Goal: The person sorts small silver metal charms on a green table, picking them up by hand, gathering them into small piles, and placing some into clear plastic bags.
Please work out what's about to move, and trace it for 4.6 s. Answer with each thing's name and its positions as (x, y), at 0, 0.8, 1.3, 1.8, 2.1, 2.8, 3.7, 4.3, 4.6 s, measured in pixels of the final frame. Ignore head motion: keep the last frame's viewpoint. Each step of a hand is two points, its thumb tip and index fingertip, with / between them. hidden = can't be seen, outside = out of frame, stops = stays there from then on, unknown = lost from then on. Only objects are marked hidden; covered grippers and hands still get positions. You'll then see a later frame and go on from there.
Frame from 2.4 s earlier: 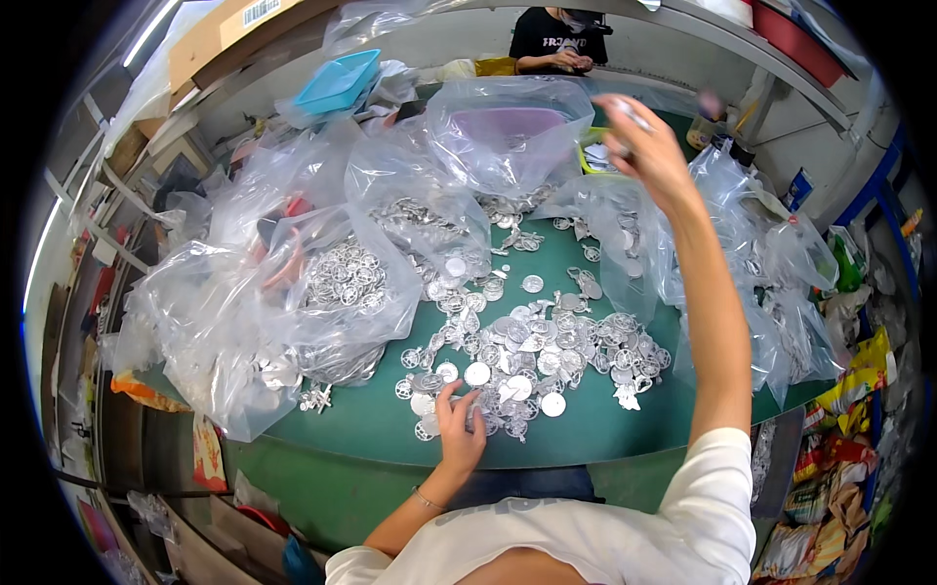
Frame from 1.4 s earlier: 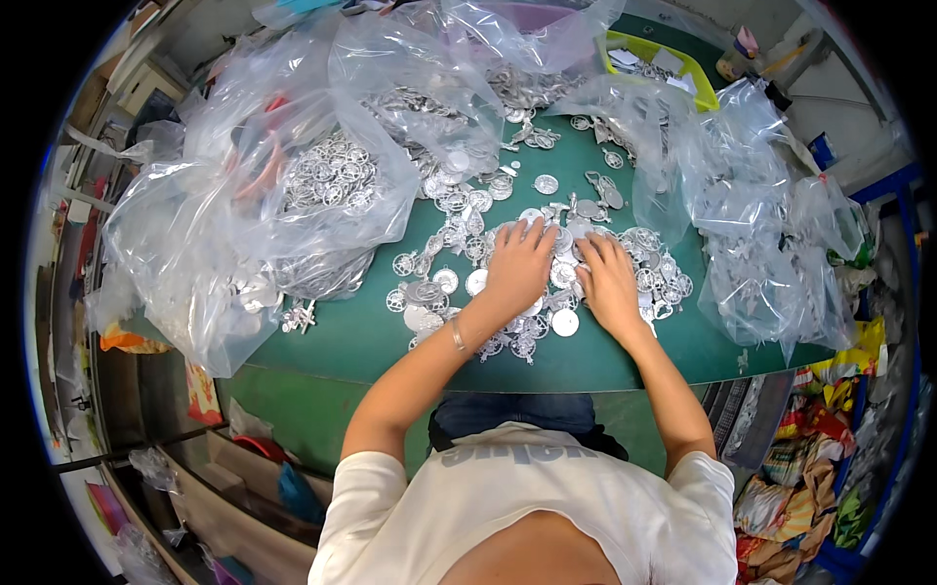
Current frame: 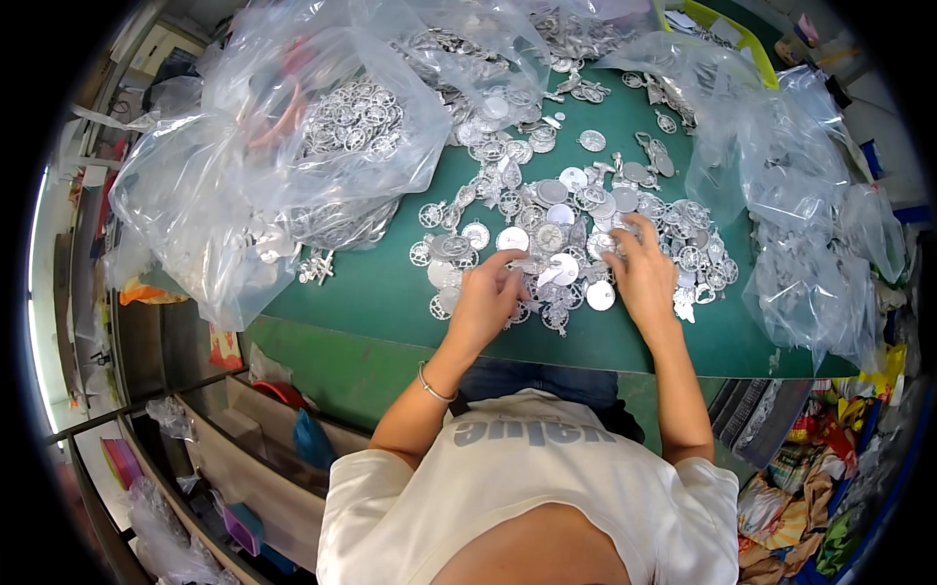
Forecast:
bunch of silver angel-shaped charms: hidden hidden hidden hidden (657, 337) (712, 286) (734, 344) (735, 360) (740, 371)
left hand: (521, 284)/(525, 263) (470, 261)/(468, 252) (475, 290)/(446, 264) (525, 306)/(528, 277) (650, 336)/(679, 308) (632, 295)/(655, 277) (650, 306)/(668, 289) (692, 308)/(710, 299) (710, 308)/(721, 296)
right hand: (611, 256)/(619, 236) (600, 272)/(608, 249) (669, 265)/(694, 239) (651, 322)/(665, 300) (675, 305)/(663, 286) (702, 277)/(713, 276) (742, 332)/(742, 327) (739, 336)/(726, 329) (742, 345)/(731, 336)

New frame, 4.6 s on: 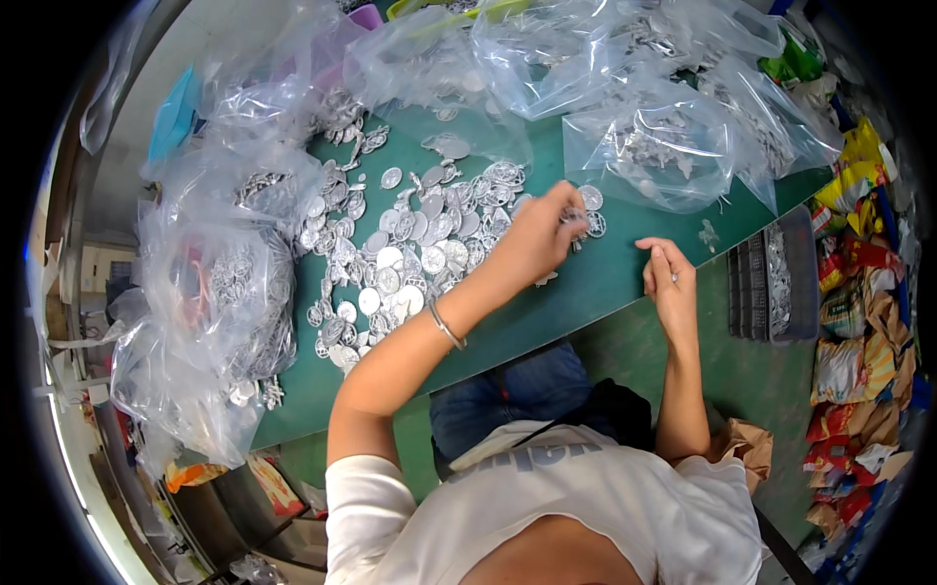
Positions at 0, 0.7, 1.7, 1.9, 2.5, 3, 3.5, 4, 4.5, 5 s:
bunch of silver angel-shaped charms: (671, 273) (659, 266) hidden hidden hidden hidden hidden (530, 205) (495, 279) (529, 292)
bunch of round openwork silver charms: (568, 216) hidden hidden hidden (475, 269) (480, 330) (450, 361) (452, 373) (482, 334) (462, 375)
left hand: (578, 238)/(582, 219) (556, 194)/(554, 185) (527, 231)/(511, 211) (519, 227)/(509, 218) (496, 259)/(505, 244) (482, 294)/(489, 276) (449, 332)/(459, 317) (441, 336)/(461, 326) (445, 304)/(482, 283) (438, 343)/(464, 330)
right hand: (653, 246)/(636, 246) (641, 244)/(626, 244) (590, 234)/(577, 212) (582, 231)/(591, 226) (564, 215)/(561, 194) (587, 202)/(584, 187) (551, 231)/(554, 219) (508, 218)/(524, 208) (477, 282)/(479, 294) (530, 240)/(493, 257)

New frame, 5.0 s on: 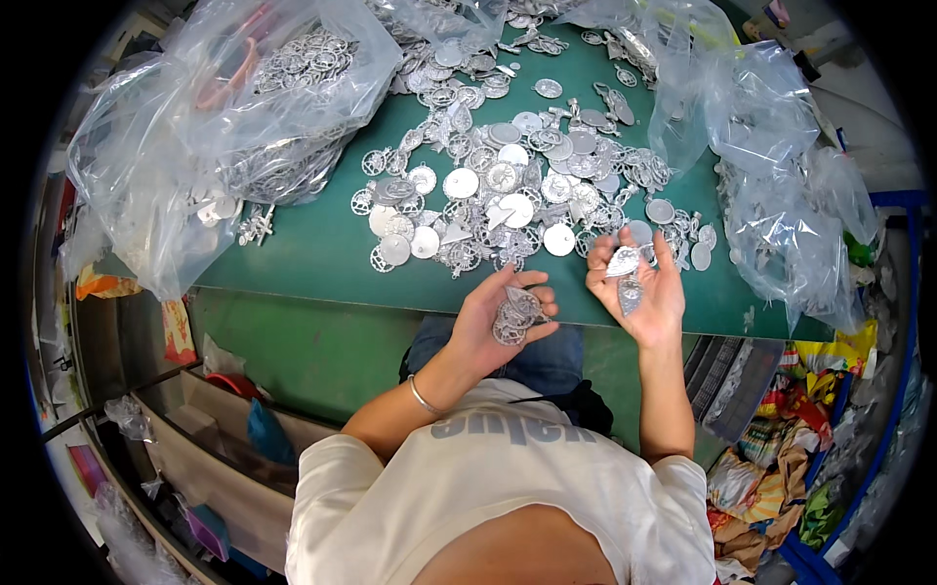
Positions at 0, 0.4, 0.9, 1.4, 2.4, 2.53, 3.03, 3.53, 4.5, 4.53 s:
bunch of silver angel-shaped charms: (627, 276) (589, 299) (634, 268) hidden hidden (523, 118) (507, 112) (638, 290) hidden hidden
bunch of round openwork silver charms: (515, 314) (527, 317) (495, 331) (481, 327) (461, 301) (442, 308) (437, 309) hidden hidden hidden
left hand: (509, 270)/(543, 272) (526, 278)/(562, 271) (515, 299)/(538, 286) (499, 298)/(522, 293) (485, 285)/(508, 275) (465, 285)/(481, 270) (450, 287)/(465, 276) (429, 270)/(442, 262) (432, 264)/(446, 256) (451, 263)/(467, 254)
right hand: (651, 234)/(621, 227) (550, 309)/(543, 285) (642, 238)/(624, 232) (517, 239)/(538, 215) (497, 144)/(498, 133) (497, 125)/(510, 118) (499, 102)/(496, 102) (650, 245)/(636, 253) (847, 270)/(858, 268) (838, 276)/(848, 274)

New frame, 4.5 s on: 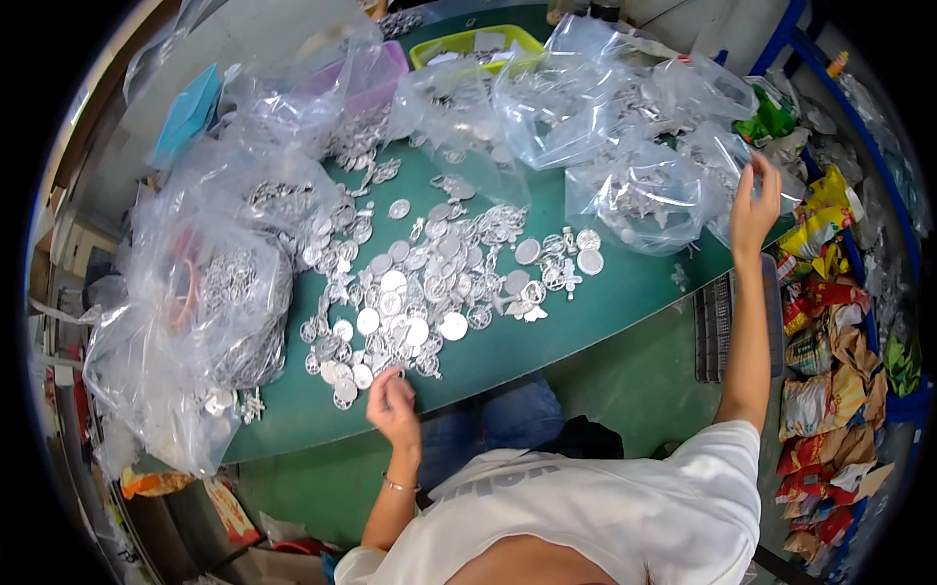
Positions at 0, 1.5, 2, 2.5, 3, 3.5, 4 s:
bunch of round openwork silver charms: hidden hidden hidden (416, 362) (422, 369) (429, 376) (436, 383)
small silver charm: hidden (424, 286) (480, 301) (762, 83) hidden hidden hidden
left hand: (394, 378)/(402, 366) (432, 289)/(432, 291) (468, 308)/(468, 300) (432, 348)/(433, 334) (453, 355)/(441, 327) (442, 336)/(441, 314) (410, 350)/(439, 330)
right hand: (741, 171)/(749, 160) (511, 296)/(510, 274) (480, 316)/(474, 300) (749, 84)/(749, 81) (627, 247)/(624, 231) (523, 318)/(525, 276) (523, 299)/(517, 275)

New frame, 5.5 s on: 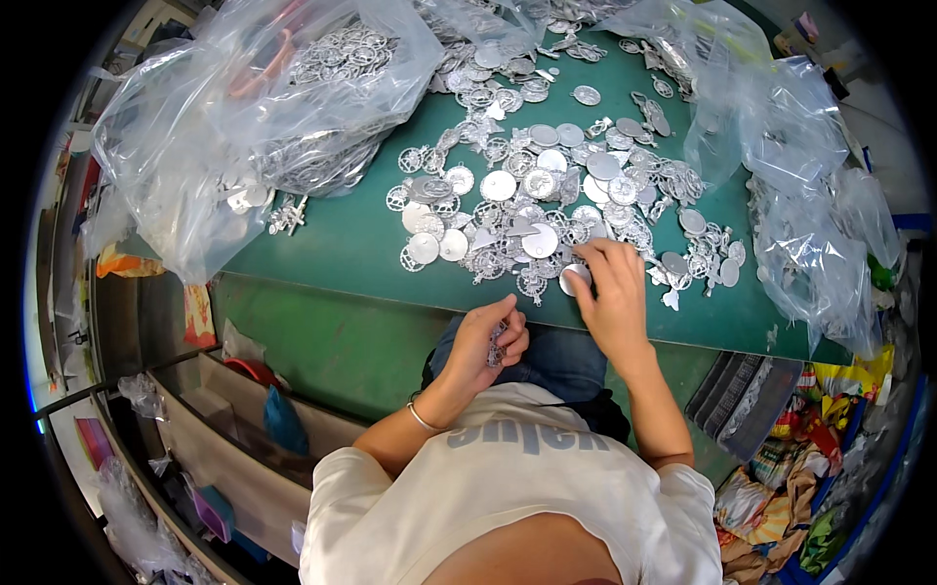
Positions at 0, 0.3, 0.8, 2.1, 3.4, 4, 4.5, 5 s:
bunch of round openwork silver charms: (496, 344) (493, 340) (487, 338) (470, 335) stops
bunch of silver figure charms: hidden hidden hidden (548, 203) (588, 173) hidden hidden (425, 196)
left hand: (508, 297)/(517, 324) (500, 299)/(520, 317) (491, 299)/(509, 315) (471, 295)/(489, 311) (470, 295)/(491, 308) (475, 296)/(498, 309) stops
right hand: (577, 271)/(585, 252) (587, 247)/(593, 239) (528, 278)/(538, 272) (564, 171)/(532, 169) (564, 171)/(559, 164) (502, 221)/(494, 193) (492, 229)/(486, 197) (422, 198)/(426, 188)

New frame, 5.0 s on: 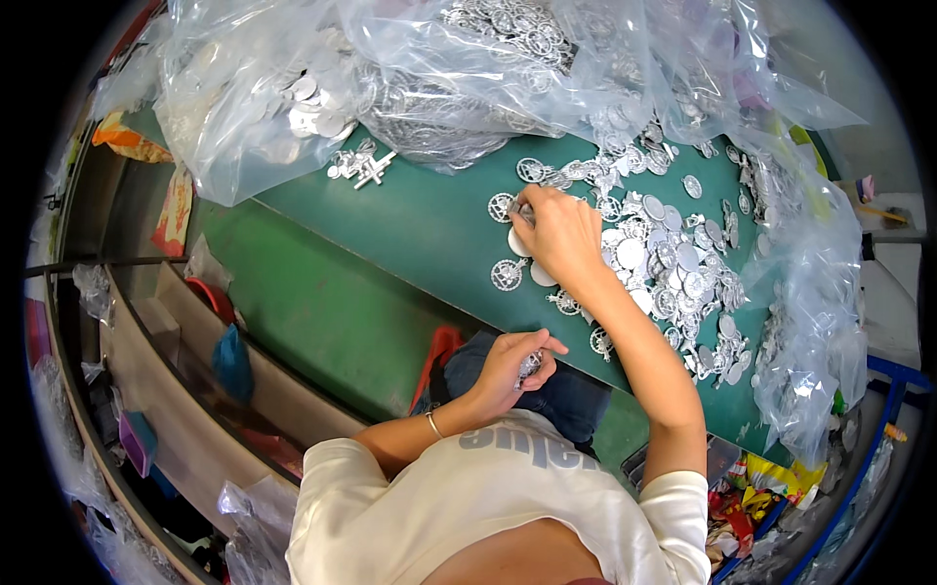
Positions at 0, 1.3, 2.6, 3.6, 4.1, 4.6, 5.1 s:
bunch of round openwork silver charms: (529, 367) (551, 256) hidden hidden hidden hidden hidden
bunch of silver figure charms: (524, 211) (691, 299) (674, 369) (681, 312) (687, 320) (703, 330) (711, 356)
bunch of round openwork silver charms: hidden hidden hidden (621, 198) (627, 234) (631, 272) (654, 302)
left hand: (543, 331)/(562, 352) (547, 191)/(594, 206) (597, 208)/(624, 199) (624, 218)/(632, 198) (646, 316)/(664, 288) (653, 255)/(662, 263) (676, 317)/(672, 325)
right hand: (522, 212)/(527, 203) (683, 279)/(667, 267) (666, 356)/(656, 350) (669, 313)/(681, 298) (684, 313)/(684, 306) (698, 322)/(704, 312) (742, 342)/(724, 321)

